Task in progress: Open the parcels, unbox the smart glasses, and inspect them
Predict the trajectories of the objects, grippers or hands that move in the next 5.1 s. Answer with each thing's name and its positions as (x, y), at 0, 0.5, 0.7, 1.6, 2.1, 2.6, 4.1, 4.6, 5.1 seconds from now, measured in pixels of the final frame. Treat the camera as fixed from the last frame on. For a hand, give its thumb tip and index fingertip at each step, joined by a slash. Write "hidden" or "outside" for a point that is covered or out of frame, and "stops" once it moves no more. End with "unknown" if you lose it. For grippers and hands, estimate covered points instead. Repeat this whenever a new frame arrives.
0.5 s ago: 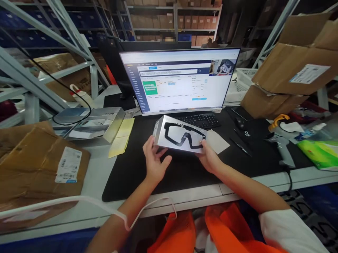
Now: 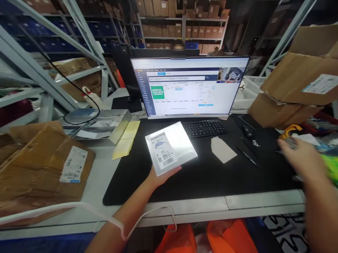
silver smart glasses box: (186, 145) (185, 146) (186, 148) (174, 142) (193, 149) (186, 146) (184, 156) stops
gray barcode scanner: (292, 146) (311, 157) (277, 165) (292, 157) stops
yellow sticker sheets: (126, 139) (126, 139) (126, 139) (126, 139) (126, 139) (126, 139) (131, 134) (146, 135) (185, 128)
right hand: (268, 144)/(273, 138) (309, 160)/(297, 154) (271, 168)/(268, 167) (292, 153)/(292, 156) (250, 131)/(253, 128) (245, 133)/(247, 127) (246, 131)/(256, 123) (215, 126)/(212, 124) (183, 131)/(189, 135)

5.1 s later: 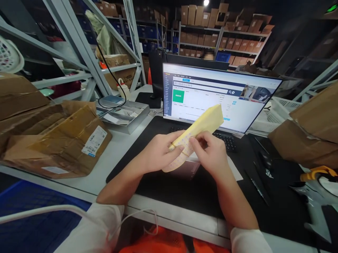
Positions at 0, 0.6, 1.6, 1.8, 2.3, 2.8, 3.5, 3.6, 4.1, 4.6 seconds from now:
yellow sticker sheets: (194, 137) (193, 142) (171, 131) (188, 137) (196, 133) (157, 112) (146, 130) (144, 132) stops
left hand: (183, 146)/(191, 133) (188, 159)/(198, 143) (174, 138)/(175, 120) (185, 148)/(190, 130) (186, 153)/(196, 134) (154, 118)/(154, 106) (148, 124)/(147, 124) (148, 126)/(146, 128) (146, 132)/(142, 126) (147, 134)/(143, 124)
right hand: (192, 140)/(196, 145) (198, 144)/(202, 150) (210, 139)/(208, 140) (195, 143)/(196, 144) (199, 141)/(197, 144) (203, 141)/(201, 144) (197, 153)/(191, 151) (197, 155)/(191, 153) (198, 156)/(194, 155) (203, 145)/(199, 143)

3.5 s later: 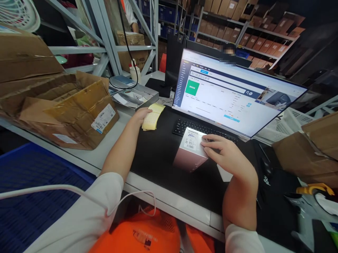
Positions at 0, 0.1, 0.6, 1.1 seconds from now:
left hand: (156, 111)/(154, 112) (155, 114)/(153, 115) (152, 119)/(148, 113) (154, 121)/(150, 110)
right hand: (205, 147)/(199, 145) (204, 149)/(198, 147) (205, 150)/(201, 149) (212, 140)/(208, 138)

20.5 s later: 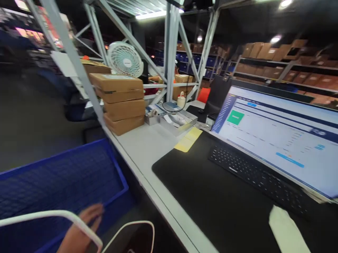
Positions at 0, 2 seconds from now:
sealed brown cardboard parcel: (118, 87) (271, 234)
left hand: (101, 202)/(101, 198) outside/(232, 184)

